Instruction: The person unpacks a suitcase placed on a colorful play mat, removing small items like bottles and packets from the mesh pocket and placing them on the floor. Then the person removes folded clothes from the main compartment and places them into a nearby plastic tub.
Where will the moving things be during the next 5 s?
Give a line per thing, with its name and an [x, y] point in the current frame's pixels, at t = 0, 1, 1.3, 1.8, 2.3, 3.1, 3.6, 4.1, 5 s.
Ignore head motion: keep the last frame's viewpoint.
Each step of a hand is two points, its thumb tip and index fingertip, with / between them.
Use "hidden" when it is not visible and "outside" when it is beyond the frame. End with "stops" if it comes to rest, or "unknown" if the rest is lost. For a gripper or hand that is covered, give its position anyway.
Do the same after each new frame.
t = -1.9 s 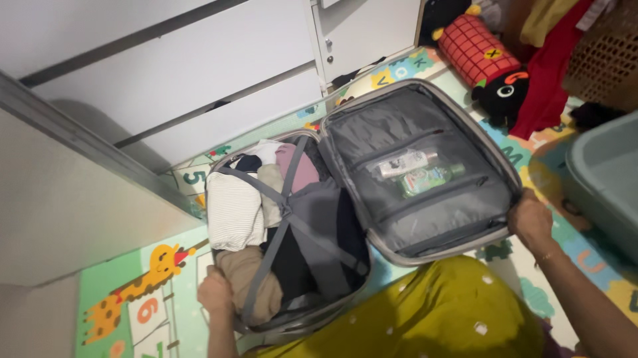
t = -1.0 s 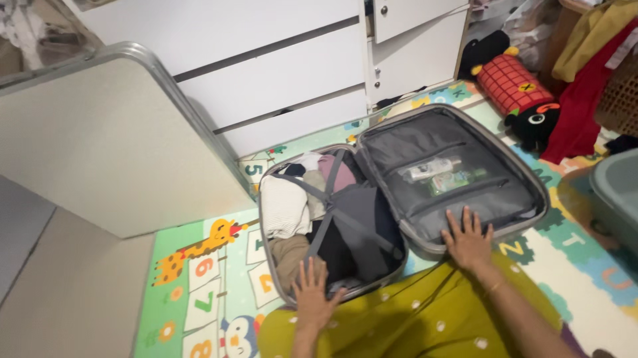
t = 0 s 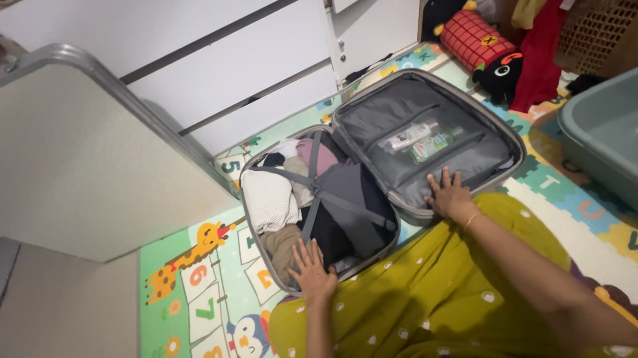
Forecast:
left hand: [332, 265]/[312, 237] [331, 266]/[306, 239] [329, 265]/[305, 237] [335, 264]/[317, 235] [337, 257]/[319, 229] [337, 259]/[319, 231] [391, 231]/[385, 200] [421, 171]/[417, 154] [428, 151]/[424, 151]
right hand: [426, 197]/[430, 174] [451, 177]/[457, 174] [453, 177]/[458, 174] [470, 146]/[485, 137] [471, 141]/[483, 136] [469, 143]/[475, 140] [390, 191]/[395, 191] [438, 163]/[442, 153] [453, 153]/[462, 146]

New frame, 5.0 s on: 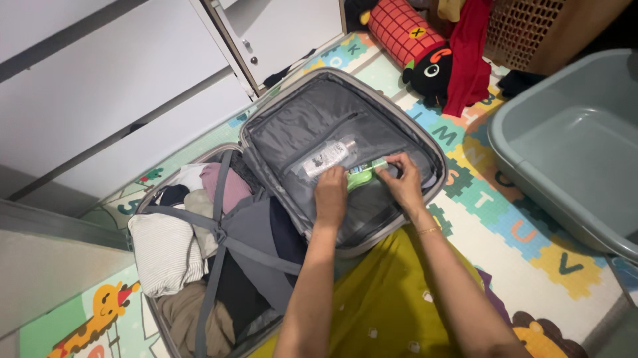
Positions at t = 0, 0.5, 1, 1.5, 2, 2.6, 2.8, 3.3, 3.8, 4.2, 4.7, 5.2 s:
green bottle: [364, 173] [363, 200] [229, 266] [136, 315] [113, 310] [86, 305] [84, 296] [90, 294] [87, 287] stops
left hand: [346, 174]/[344, 172] [351, 228]/[347, 197] [242, 272]/[227, 262] [146, 320]/[130, 318] [122, 315]/[105, 314] [94, 306]/[78, 312] [94, 301]/[76, 305] [106, 298]/[86, 305] [134, 308]/[136, 300] [191, 277]/[190, 264] [348, 206]/[346, 192] [359, 198]/[349, 182]
right hand: [377, 171]/[387, 161] [376, 212]/[382, 199] [291, 286]/[287, 255] [157, 338]/[138, 310] [147, 345]/[107, 322] [140, 350]/[100, 327] [143, 347]/[106, 326] [143, 351]/[107, 328] [148, 343]/[116, 309] [197, 310]/[185, 277] [354, 214]/[351, 195] [361, 196]/[364, 175]

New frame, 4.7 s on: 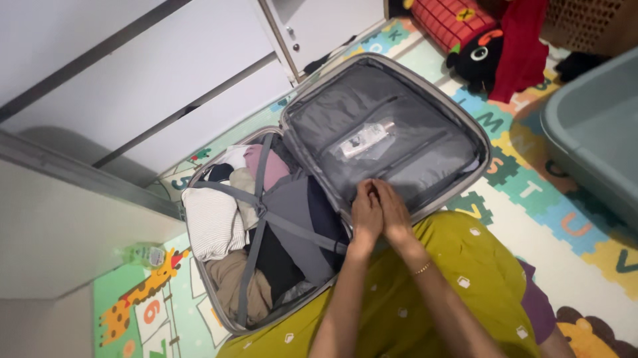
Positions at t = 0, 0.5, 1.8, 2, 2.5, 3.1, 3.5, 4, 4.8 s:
white bottle in clear wrap: [365, 139] [365, 139] [384, 180] [324, 210] [180, 300] [111, 315] [100, 308] [121, 319] [128, 288]
left hand: [372, 193]/[370, 180] [383, 187]/[374, 171] [382, 202]/[375, 180] [326, 233]/[309, 212] [181, 311]/[168, 297] [114, 319]/[106, 314] [107, 318]/[90, 307] [127, 331]/[117, 333] [173, 286]/[170, 278]
right hand: [377, 200]/[376, 183] [385, 184]/[389, 165] [383, 202]/[390, 194] [315, 238]/[322, 224] [151, 344]/[134, 309] [84, 332]/[59, 315] [128, 332]/[94, 315] [169, 330]/[139, 327] [182, 315]/[167, 295]

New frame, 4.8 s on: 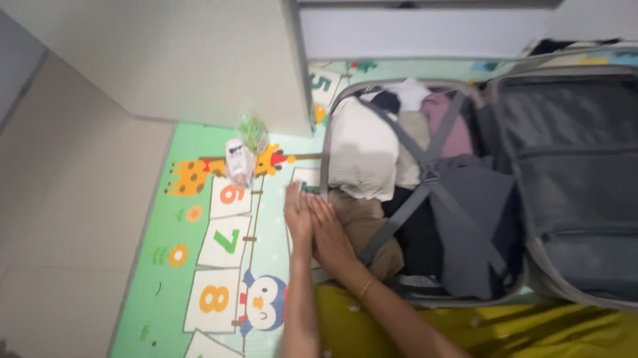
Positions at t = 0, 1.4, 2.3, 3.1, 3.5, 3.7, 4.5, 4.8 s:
left hand: [299, 194]/[294, 182] [401, 240]/[388, 212] [316, 289]/[305, 261] [377, 240]/[354, 216] [400, 216]/[372, 186] [403, 226]/[374, 191] [599, 200]/[591, 157] [577, 238]/[575, 195]
right hand: [309, 235]/[305, 207] [504, 264]/[518, 235] [459, 258]/[467, 228] [449, 222]/[457, 179] [436, 211]/[437, 174] [450, 227]/[444, 185] outside outside/[636, 174]

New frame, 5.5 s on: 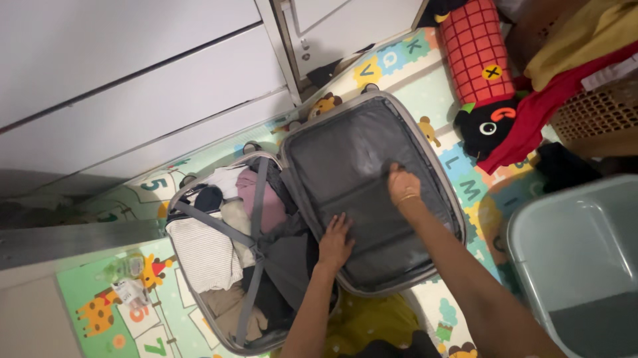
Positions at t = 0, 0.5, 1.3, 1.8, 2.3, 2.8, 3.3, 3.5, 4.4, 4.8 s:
small brown packet: hidden hidden hidden hidden hidden [363, 211] [371, 230] [362, 231] [241, 286] [195, 285]
left hand: [353, 243]/[351, 218] [314, 214]/[315, 200] [342, 183]/[341, 177] [343, 191]/[342, 188] [341, 196]/[342, 192] [359, 220]/[347, 213] [370, 234]/[366, 229] [355, 234]/[355, 232] [236, 312]/[226, 304] [190, 310]/[177, 305]
right hand: [396, 174]/[397, 170] [319, 220]/[321, 211] [359, 187]/[359, 173] [340, 186]/[345, 179] [349, 193]/[349, 187] [369, 235]/[371, 226] [374, 233]/[375, 226] [368, 238]/[369, 228] [245, 305]/[239, 290] [200, 304]/[188, 286]

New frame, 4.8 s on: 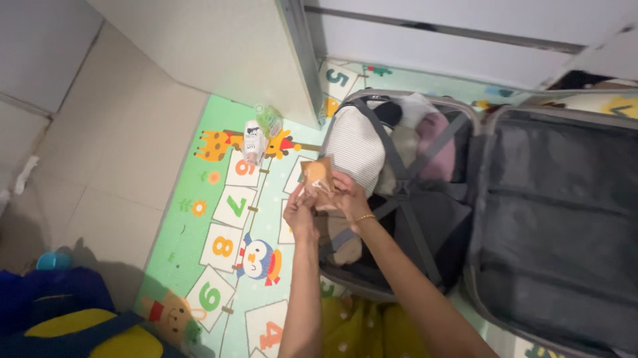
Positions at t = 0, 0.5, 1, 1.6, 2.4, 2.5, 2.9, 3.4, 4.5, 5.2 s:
small brown packet: [318, 181] [283, 153] [286, 148] stops
left hand: [315, 194]/[303, 182] [280, 166]/[271, 152] [291, 173]/[285, 159] [315, 174]/[307, 160] [397, 245]/[388, 220] [403, 243]/[395, 220] [526, 259]/[517, 232] [511, 258]/[505, 230] [514, 224]/[519, 200] [508, 237]/[528, 209]
right hand: [332, 196]/[331, 172] [287, 178]/[287, 145] [290, 187]/[284, 170] [347, 217]/[346, 194] [468, 270]/[491, 245] [471, 271]/[494, 245] [516, 270]/[541, 250] [554, 237]/[576, 219] [504, 202]/[509, 201] [518, 229]/[511, 225]

